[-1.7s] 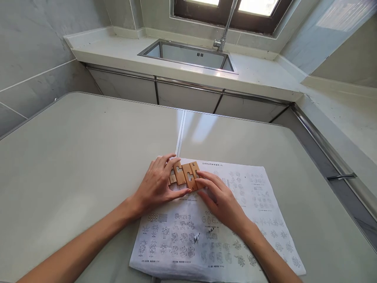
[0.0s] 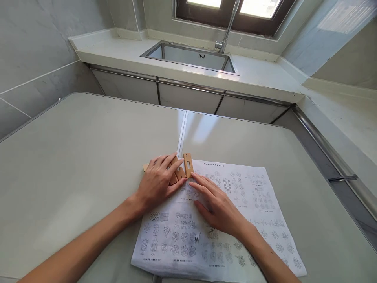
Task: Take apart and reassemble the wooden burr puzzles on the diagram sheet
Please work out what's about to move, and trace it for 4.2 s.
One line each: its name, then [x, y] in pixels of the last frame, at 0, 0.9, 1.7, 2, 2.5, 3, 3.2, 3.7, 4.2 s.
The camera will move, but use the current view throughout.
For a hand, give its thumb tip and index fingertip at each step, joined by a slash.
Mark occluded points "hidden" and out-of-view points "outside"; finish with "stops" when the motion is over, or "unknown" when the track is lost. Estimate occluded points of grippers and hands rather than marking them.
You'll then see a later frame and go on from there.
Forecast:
right hand: [199, 200]/[188, 183] [192, 200]/[187, 176] [194, 194]/[186, 173] [196, 192]/[187, 173] [199, 192]/[188, 176] [195, 193]/[190, 173] stops

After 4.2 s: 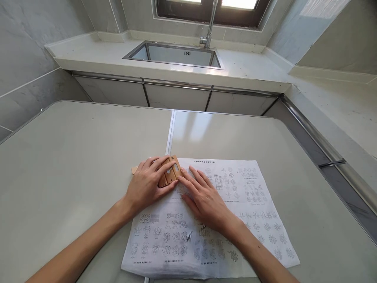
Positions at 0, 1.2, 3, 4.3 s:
light notched wooden block: [134, 170] [137, 181] [136, 180] [135, 187]
light notched wooden block marked 2: hidden [144, 176] [142, 176] [139, 182]
left hand: [176, 179]/[177, 162] [149, 191]/[145, 165] [150, 186]/[143, 162] [151, 195]/[143, 170]
right hand: [185, 195]/[175, 176] [251, 238]/[240, 215] unknown

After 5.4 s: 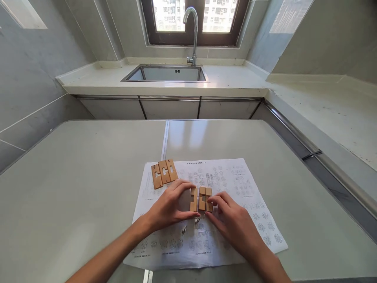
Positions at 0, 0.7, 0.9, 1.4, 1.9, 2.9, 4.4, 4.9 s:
light notched wooden block: [193, 200] [175, 186] [180, 187] [187, 185] [193, 202] [173, 177] [183, 183] [184, 185]
light notched wooden block marked 2: [202, 199] [191, 192] stops
light notched wooden block: [209, 200] [192, 167] [192, 170] [195, 165] [195, 165] [198, 166] [185, 185] [185, 184]
left hand: [199, 215]/[197, 188] [177, 181]/[186, 179] [185, 189]/[189, 180] [189, 190]/[192, 180] [187, 200]/[197, 199] [170, 165]/[181, 183] [193, 194]/[181, 204] [194, 198]/[180, 209]
right hand: [209, 210]/[208, 205] [196, 172]/[192, 168] [199, 174]/[192, 170] [203, 168]/[197, 168] [203, 167]/[198, 167] [207, 165]/[199, 166] [190, 187]/[191, 183] [190, 187]/[189, 178]

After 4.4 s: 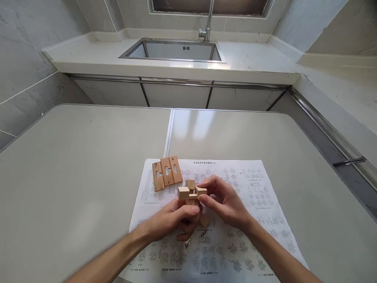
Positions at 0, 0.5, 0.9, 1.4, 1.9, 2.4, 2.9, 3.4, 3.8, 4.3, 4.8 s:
light notched wooden block: [190, 191] [192, 195] [198, 197] [197, 197] [197, 197] [195, 195] [186, 184] [183, 180] [181, 178] [185, 180] [191, 188]
light notched wooden block marked 2: [204, 220] [204, 220] [204, 220] [204, 220] [204, 220] [204, 220] [204, 220] [193, 208] [201, 190] [201, 185] [198, 191]
light notched wooden block: [192, 193] [192, 191] [197, 188] [196, 189] [196, 187] [194, 187] [184, 178] [182, 176] [179, 175] [182, 175] [187, 181]
left hand: [202, 209]/[187, 217] [204, 214]/[186, 225] [208, 220]/[203, 208] [207, 214]/[198, 182] [207, 212]/[198, 184] [205, 209]/[196, 183] [196, 194]/[186, 172] [192, 188]/[183, 170] [189, 184]/[181, 168] [194, 187]/[185, 169] [202, 201]/[190, 172]
right hand: [198, 198]/[199, 191] [198, 196]/[196, 184] [201, 192]/[196, 183] [200, 193]/[200, 183] [200, 193]/[201, 186] [204, 192]/[200, 186] [196, 196]/[201, 194] [194, 206]/[197, 206] [205, 188]/[203, 188] [204, 187]/[200, 176] [204, 191]/[200, 182]

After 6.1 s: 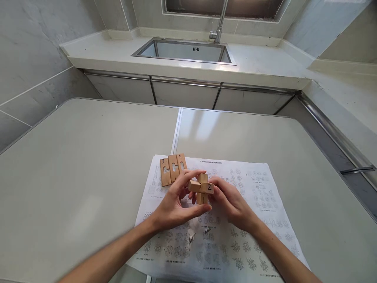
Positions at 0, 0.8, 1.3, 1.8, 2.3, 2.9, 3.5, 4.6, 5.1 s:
flat wooden piece with closed slot: [182, 163] [184, 169] [185, 168] [198, 188] [198, 186] [203, 183] [209, 183] [194, 200] [192, 199]
flat notched wooden piece marked 1: [174, 168] [176, 172] [178, 172] [193, 193] [194, 188] [195, 185] stops
flat notched wooden piece marked 3: [166, 171] [169, 171] [170, 174] [180, 191] [175, 184] [171, 178] [185, 174] [200, 198] [202, 198]
light notched wooden block: [203, 189] [228, 162] [241, 160] [244, 162] stops
light notched wooden block marked 2: [207, 188] [225, 164] [242, 163] [243, 165] stops
light notched wooden block: [196, 186] [224, 161] [241, 161] [243, 163] stops
left hand: [211, 207]/[207, 174] [192, 178]/[185, 156] [187, 179]/[181, 153] [194, 202]/[199, 169] [178, 202]/[183, 165] [170, 184]/[167, 175] [175, 173]/[169, 185] [187, 189]/[180, 201] [191, 189]/[191, 203]
right hand: [212, 187]/[207, 196] [237, 163]/[234, 172] [251, 158]/[251, 167] [259, 158]/[256, 161] [202, 199]/[198, 177] [202, 198]/[205, 172] [204, 202]/[215, 177] [196, 217]/[196, 179] [194, 221]/[198, 181]

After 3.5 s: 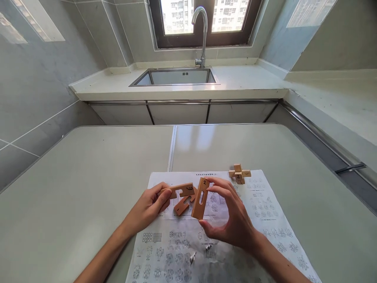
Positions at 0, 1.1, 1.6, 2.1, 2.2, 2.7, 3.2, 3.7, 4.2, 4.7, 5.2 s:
flat wooden piece with closed slot: [201, 198] [190, 216] [188, 216] [181, 194] [179, 190] [174, 187] [178, 187] [181, 195] [183, 196] [186, 197] [186, 200]
flat notched wooden piece marked 1: [182, 206] [182, 206] [182, 206] [182, 206] [182, 206] [191, 205] [199, 189] [189, 199] [188, 199] [185, 205] [178, 208]
flat notched wooden piece marked 3: [181, 190] [196, 213] [198, 213] [187, 185] [183, 183] [173, 180] [178, 181] [185, 188] [188, 193] [190, 194] [188, 191]
left hand: [172, 190]/[168, 203] [184, 206]/[179, 219] [187, 205]/[189, 220] [178, 193]/[184, 205] [177, 192]/[183, 202] [174, 192]/[183, 197] [177, 192]/[187, 195] [186, 202]/[195, 213] [188, 206]/[200, 211] [189, 208]/[201, 209] [187, 206]/[199, 207]
right hand: [201, 218]/[207, 191] [196, 235]/[192, 195] [193, 239]/[194, 196] [199, 214]/[194, 190] [200, 208]/[190, 193] [199, 208]/[199, 209] [216, 190]/[209, 190] [208, 199]/[202, 198] [208, 200]/[200, 198] [204, 207]/[197, 199] [203, 210]/[196, 202]

